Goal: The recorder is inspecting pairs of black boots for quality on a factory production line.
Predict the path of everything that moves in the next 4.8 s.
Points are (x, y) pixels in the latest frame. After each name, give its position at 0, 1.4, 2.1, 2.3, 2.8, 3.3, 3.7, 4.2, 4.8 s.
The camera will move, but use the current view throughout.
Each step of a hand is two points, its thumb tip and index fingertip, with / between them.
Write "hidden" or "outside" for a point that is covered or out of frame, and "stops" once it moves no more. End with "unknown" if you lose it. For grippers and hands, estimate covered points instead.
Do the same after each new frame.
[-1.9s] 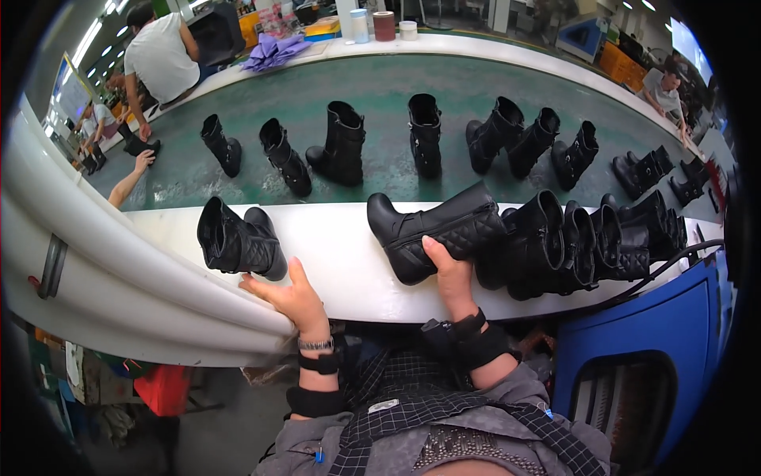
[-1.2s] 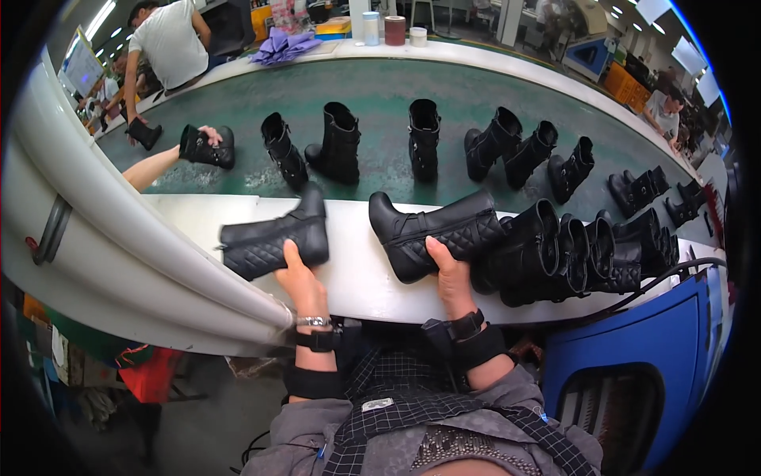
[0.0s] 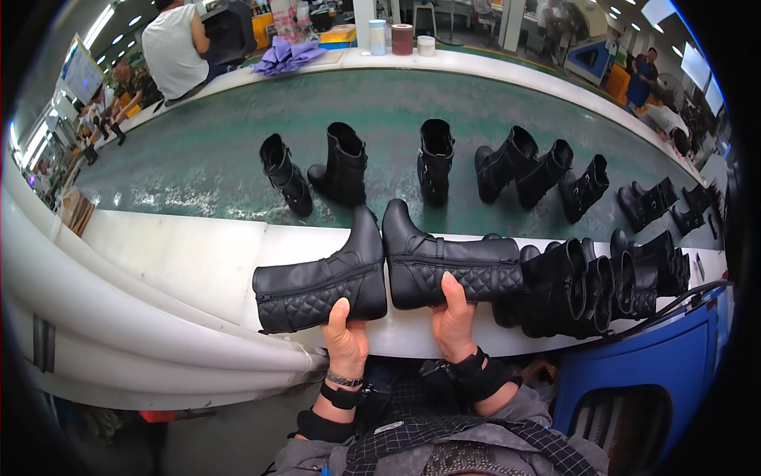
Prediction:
black quilted buckle boot: (327, 283) (375, 305) (460, 278) (462, 268) (361, 289) (346, 303) (362, 295) (365, 294) (404, 284)
black quilted buckle boot: (446, 264) (586, 274) stops
black quilted buckle boot: (549, 286) (537, 258) (641, 284) (628, 284) (591, 276) (466, 285) (462, 290) (465, 289) (448, 281)
left hand: (345, 301)/(333, 276) (375, 314)/(362, 291) (476, 284)/(461, 270) (476, 277)/(465, 262) (370, 296)/(369, 267) (352, 311)/(358, 289) (364, 313)/(358, 289) (374, 311)/(359, 285) (363, 304)/(367, 292)
right hand: (447, 277)/(451, 253) (510, 282)/(526, 269) (648, 330)/(656, 299) (637, 317)/(643, 289) (559, 327)/(589, 269) (470, 300)/(445, 291) (466, 307)/(440, 297) (463, 304)/(449, 290) (485, 297)/(480, 273)

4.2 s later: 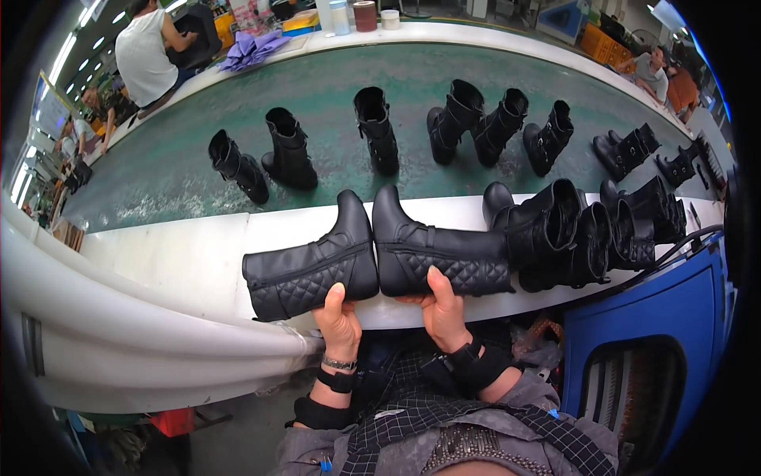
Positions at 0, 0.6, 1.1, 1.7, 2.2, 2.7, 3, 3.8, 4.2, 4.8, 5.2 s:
black quilted buckle boot: (316, 269) (349, 254) (353, 270) (395, 280) (346, 321) (348, 323) (360, 318) (464, 278) (465, 272) (350, 226) (358, 229)
black quilted buckle boot: (433, 253) (414, 248) (406, 269) (440, 280) (411, 331) (417, 333) (416, 324) (449, 232) (448, 229) (438, 190) (440, 201)
left hand: (341, 287)/(325, 262) (329, 280)/(332, 268) (361, 263)/(342, 238) (389, 282)/(381, 241) (357, 279)/(397, 269) (364, 271)/(405, 272) (368, 270)/(408, 266) (400, 286)/(387, 269) (405, 289)/(404, 271) (349, 279)/(350, 256) (354, 278)/(352, 259)
right hand: (431, 270)/(416, 257) (455, 260)/(449, 235) (432, 260)/(429, 225) (452, 265)/(427, 245) (454, 266)/(419, 256) (456, 261)/(427, 258) (458, 255)/(429, 254) (470, 307)/(467, 284) (467, 300)/(464, 279) (469, 229)/(448, 220) (465, 242)/(447, 233)

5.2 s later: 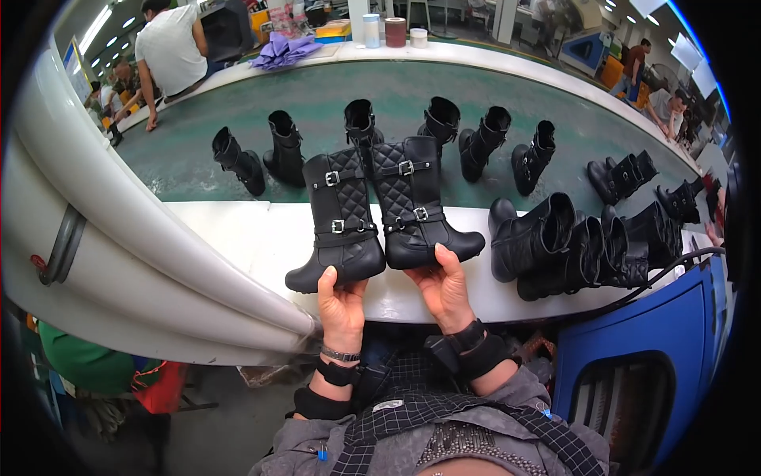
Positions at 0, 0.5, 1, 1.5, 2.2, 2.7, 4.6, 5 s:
black quilted buckle boot: (340, 224) (343, 225) (348, 231) (354, 283) (325, 251) (312, 244) (305, 162) (305, 162)
black quilted buckle boot: (419, 205) (420, 212) (425, 220) (402, 259) (372, 251) (361, 245) (337, 151) (337, 151)
black quilted buckle boot: (360, 125) (360, 125) (360, 125) (360, 125) (357, 130) (407, 148) (361, 252) (357, 247)
black quilted buckle boot: (440, 121) (440, 121) (440, 121) (440, 121) (440, 121) (440, 121) (420, 134) (427, 151)
left hand: (329, 268)/(333, 253) (334, 271)/(339, 253) (332, 279)/(343, 251) (372, 296)/(343, 270) (378, 281)/(354, 253) (358, 265)/(345, 251) (388, 280)/(370, 261) (387, 275)/(374, 262)
right hand: (439, 246)/(424, 237) (442, 250)/(424, 240) (449, 266)/(427, 243) (423, 267)/(420, 242) (359, 159)/(365, 113) (413, 135)/(419, 137) (408, 141)/(432, 113) (441, 121)/(450, 128)

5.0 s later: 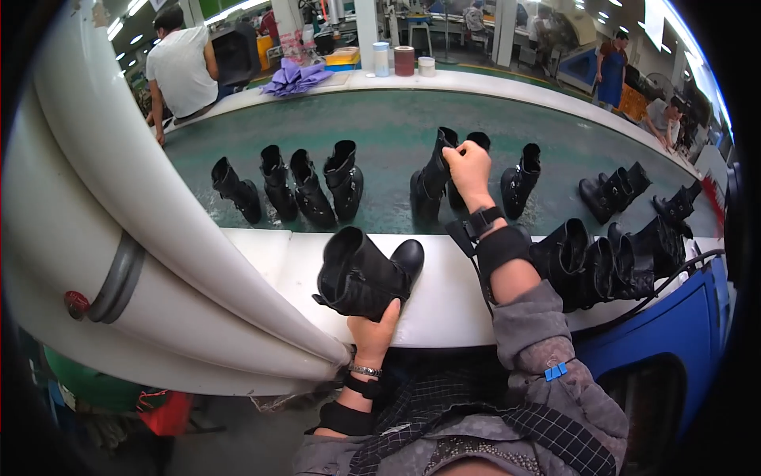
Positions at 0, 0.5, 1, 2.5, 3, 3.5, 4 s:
black quilted buckle boot: (366, 274) (380, 282) (379, 290) (374, 286) stops
black quilted buckle boot: (433, 178) (498, 286) (496, 262) (476, 269) (476, 270) (479, 271) hidden
left hand: (396, 301)/(384, 289) (411, 307)/(398, 296) (388, 300)/(377, 284) (391, 303)/(381, 283) stops
right hand: (446, 149)/(455, 155) (491, 324)/(542, 270) (481, 276)/(487, 259) (485, 285)/(476, 273) stops

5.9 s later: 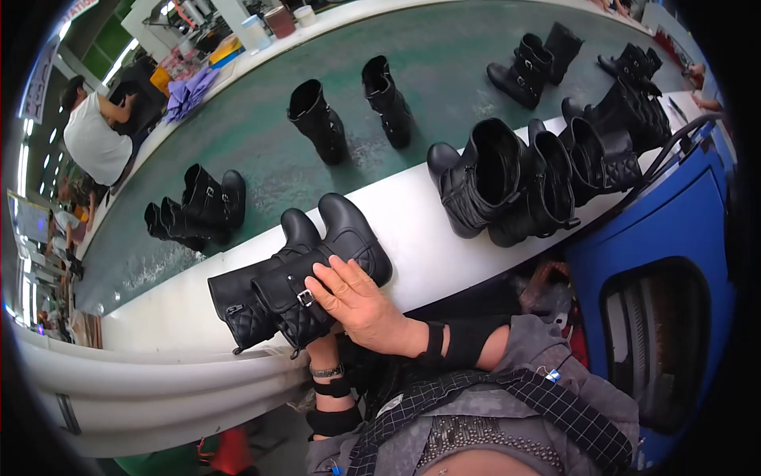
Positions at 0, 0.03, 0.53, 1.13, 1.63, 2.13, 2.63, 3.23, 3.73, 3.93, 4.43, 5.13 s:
black quilted buckle boot: (256, 292) (255, 291) (248, 285) (364, 261) (369, 262) (384, 253) (398, 254) (359, 266) (331, 274) (302, 248) (292, 232) (299, 234)
black quilted buckle boot: (323, 274) (324, 273) (323, 270) (408, 204) (429, 186) (435, 179) (436, 182) (413, 205) (386, 251) (379, 209) (361, 180) (374, 188)
left hand: (327, 301)/(311, 286) (327, 301)/(310, 286) (326, 296)/(313, 279) (360, 292)/(346, 267) (362, 308)/(346, 297) (292, 264)/(322, 246) (355, 243)/(351, 250) (328, 271)/(344, 254) (327, 297)/(337, 268) (296, 281)/(302, 252) (295, 274)/(296, 256) (301, 275)/(306, 253)
right hand: (339, 307)/(313, 280) (338, 308)/(312, 280) (330, 311)/(307, 281) (403, 252)/(400, 233) (431, 243)/(426, 231) (438, 246)/(434, 235) (438, 247)/(431, 231) (404, 265)/(394, 228) (405, 243)/(382, 251) (409, 214)/(387, 213) (389, 212)/(374, 201) (398, 219)/(380, 213)

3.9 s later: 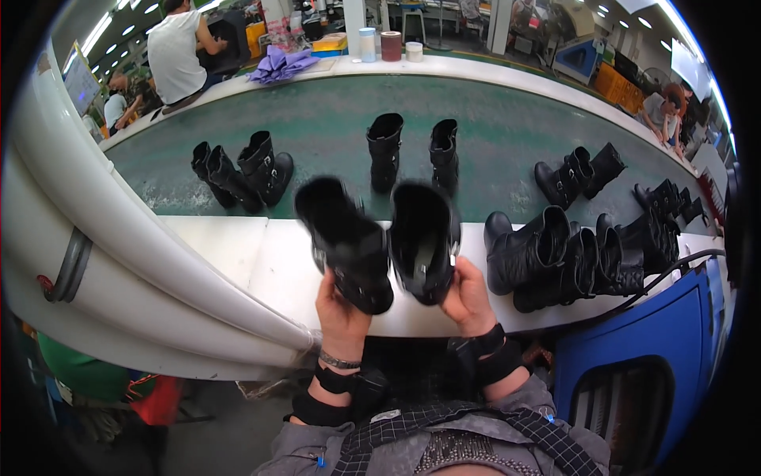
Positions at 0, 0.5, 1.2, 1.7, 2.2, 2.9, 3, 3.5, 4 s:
black quilted buckle boot: (346, 244) (342, 227) (346, 231) (346, 238) (347, 244) (321, 224) (319, 207) (288, 141) (284, 165)
black quilted buckle boot: (423, 242) (419, 211) (424, 223) (425, 223) (404, 237) (355, 248) (352, 243) (311, 159) (302, 170)
right hand: (449, 255)/(431, 247) (435, 246)/(423, 233) (436, 256)/(421, 245) (435, 258)/(425, 247) (431, 260)/(408, 254) (380, 305)/(376, 275) (384, 306)/(380, 280) (412, 301)/(404, 297) (412, 303)/(405, 301)

